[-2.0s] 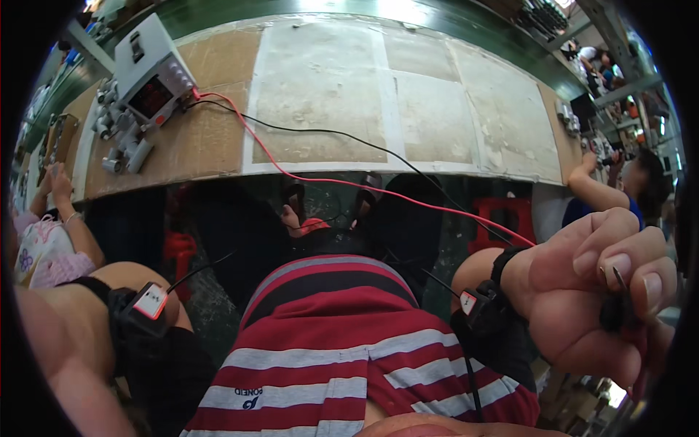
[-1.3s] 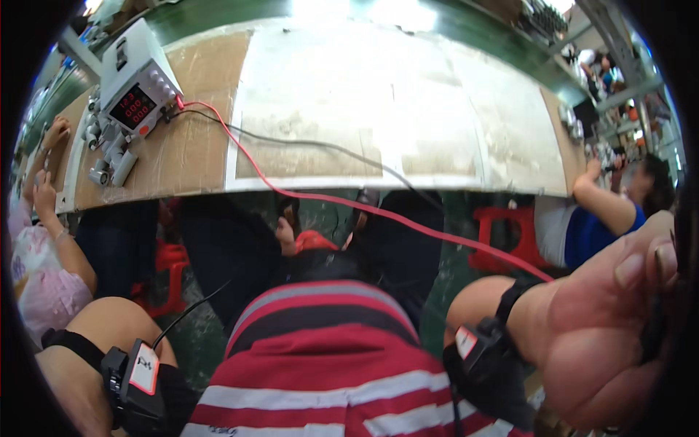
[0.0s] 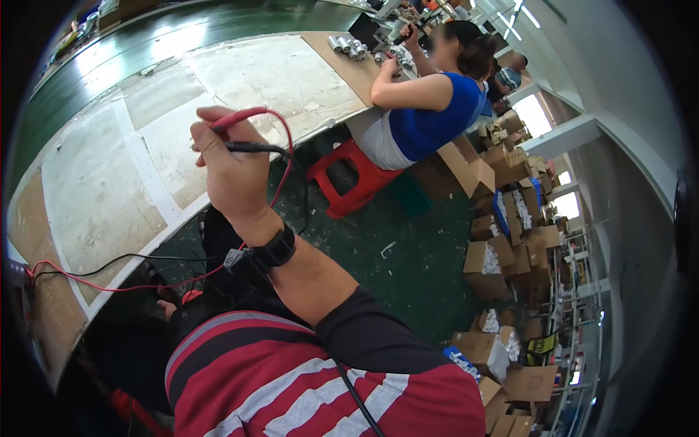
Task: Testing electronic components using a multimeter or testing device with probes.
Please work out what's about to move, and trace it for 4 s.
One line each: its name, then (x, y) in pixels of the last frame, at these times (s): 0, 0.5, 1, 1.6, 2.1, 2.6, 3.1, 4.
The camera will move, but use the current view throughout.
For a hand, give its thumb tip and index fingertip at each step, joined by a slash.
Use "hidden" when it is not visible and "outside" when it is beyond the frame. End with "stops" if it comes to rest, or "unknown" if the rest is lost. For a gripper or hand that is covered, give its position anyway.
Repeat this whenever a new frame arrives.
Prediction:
red and black test probes: (232, 133) (205, 151) (219, 147) (208, 146) (203, 144) (220, 143) (222, 139) (201, 155)
right hand: (196, 130)/(202, 116) (179, 152)/(183, 141) (197, 145)/(200, 135) (189, 148)/(190, 136) (184, 150)/(185, 143) (202, 142)/(203, 135) (205, 140)/(207, 134) (180, 156)/(183, 150)

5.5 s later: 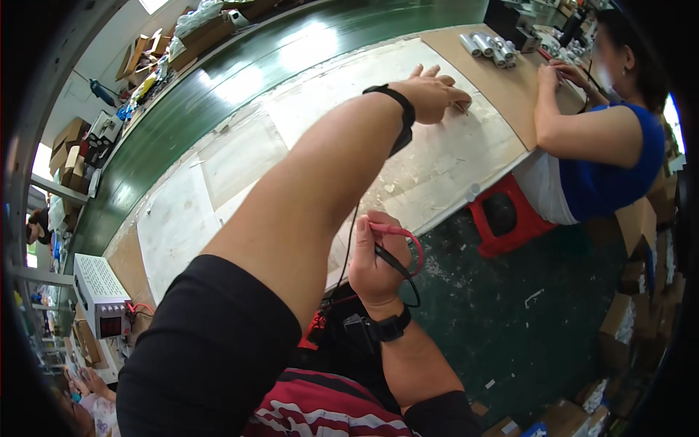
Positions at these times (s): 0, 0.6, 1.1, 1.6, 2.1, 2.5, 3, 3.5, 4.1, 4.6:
red and black test probes: (381, 239) (396, 217) (254, 249) (220, 248) (220, 252) (220, 252) (219, 252) (221, 250) stops
gray T-shaped plastic component: (459, 104) (279, 172) (177, 263) (190, 262) (196, 261) stops
left hand: (434, 104)/(464, 98) (264, 155)/(283, 153) (176, 258)/(177, 249) (187, 253)/(194, 250) (193, 253)/(196, 247) (192, 253)/(196, 247) (188, 254)/(186, 234) unknown
right hand: (361, 221)/(368, 215) (373, 206)/(379, 199) (231, 246)/(236, 232) (204, 249)/(210, 238) (205, 253)/(210, 241) (206, 254)/(211, 245) (206, 254)/(210, 249) (209, 251)/(212, 247) stops

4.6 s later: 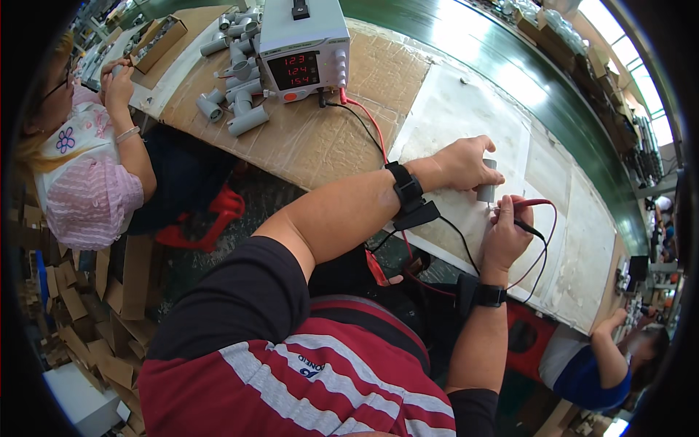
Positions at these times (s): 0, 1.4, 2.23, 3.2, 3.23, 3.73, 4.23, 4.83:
gray T-shaped plastic component: (486, 180) (495, 175) (497, 181) (498, 163) (498, 154) (312, 128) (270, 127) (231, 76)
gray T-shaped plastic component: (247, 119) (247, 119) (247, 119) (247, 119) (247, 119) (247, 119) (247, 119) (213, 99)
left hand: (503, 182)/(489, 152) (487, 189)/(499, 171) (489, 185)/(506, 177) (489, 173)/(502, 154) (491, 170)/(502, 150) (323, 149)/(324, 104) (269, 137)/(263, 113) (241, 84)/(224, 72)

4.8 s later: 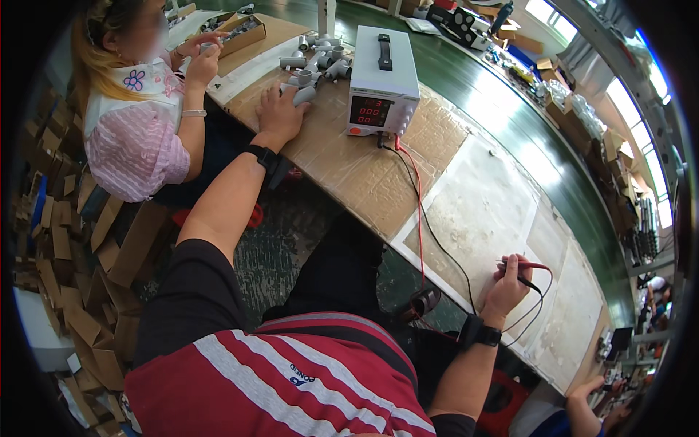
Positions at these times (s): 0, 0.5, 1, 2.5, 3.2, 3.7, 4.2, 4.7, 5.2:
red and black test probes: (519, 271) (518, 271) (511, 263) (534, 308) (537, 308) (540, 328) (554, 359) (544, 357) (538, 358)
gray T-shaped plastic component: (301, 95) (311, 105) hidden hidden hidden hidden hidden hidden hidden
gray T-shaped plastic component: (287, 108) (268, 91) hidden hidden hidden hidden hidden hidden hidden
left hand: (308, 106)/(296, 89) (315, 116)/(307, 92) (321, 131)/(321, 115) (431, 255)/(441, 248) (435, 259)/(441, 251) (435, 261)/(442, 254) (448, 269)/(457, 258) (561, 326)/(569, 323) (575, 340)/(590, 335)

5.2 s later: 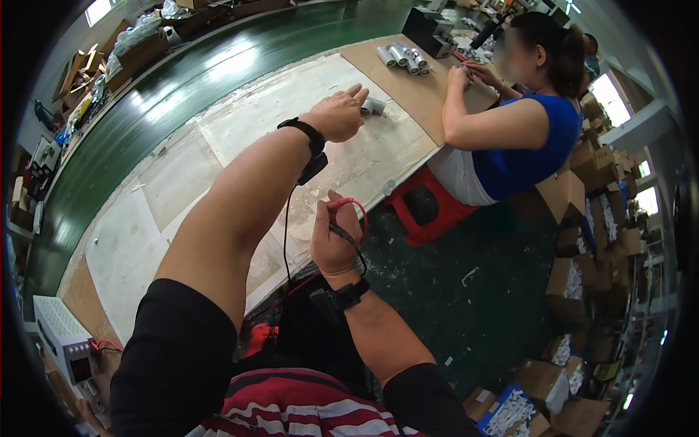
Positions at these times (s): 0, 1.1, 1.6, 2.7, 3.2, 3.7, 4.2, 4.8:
red and black test probes: (335, 217) (333, 207) (217, 260) (185, 263) (182, 271) (173, 278) (169, 279) (167, 279)
gray T-shaped plastic component: (371, 106) (155, 266) (142, 289) hidden hidden hidden hidden hidden
left hand: (359, 121)/(367, 91) (180, 274)/(140, 237) (136, 273)/(144, 264) (171, 294)/(172, 285) (171, 288)/(170, 285) (170, 285)/(168, 282) (164, 284)/(167, 282) (162, 283)/(166, 284)
right hand: (320, 204)/(328, 206) (313, 197)/(315, 192) (196, 256)/(200, 249) (168, 263)/(173, 256) (163, 267)/(168, 261) (155, 275)/(161, 269) (150, 275)/(159, 272) (149, 275)/(156, 273)

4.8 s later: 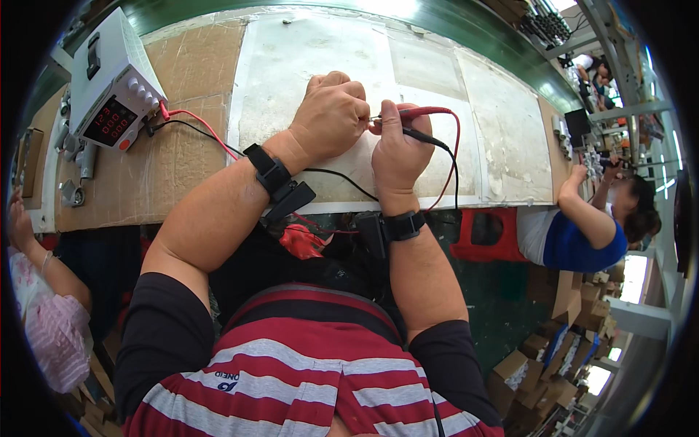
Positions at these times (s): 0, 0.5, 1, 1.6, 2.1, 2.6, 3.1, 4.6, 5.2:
red and black test probes: (404, 122) (403, 122) (400, 121) (400, 119) (402, 118) (401, 116) (398, 117) (392, 121) (381, 115)
left hand: (365, 119)/(363, 122) (363, 122)/(358, 122) (364, 116)/(358, 123) (360, 121)/(355, 124) (357, 121)/(354, 123) (354, 121)/(352, 123) stops
right hand: (386, 102)/(390, 107) (384, 103)/(388, 109) (382, 103)/(388, 107) (382, 100)/(386, 105) (387, 100)/(387, 104) (384, 100)/(384, 106) (379, 102)/(381, 109) (373, 104)/(378, 110) (365, 104)/(371, 109)

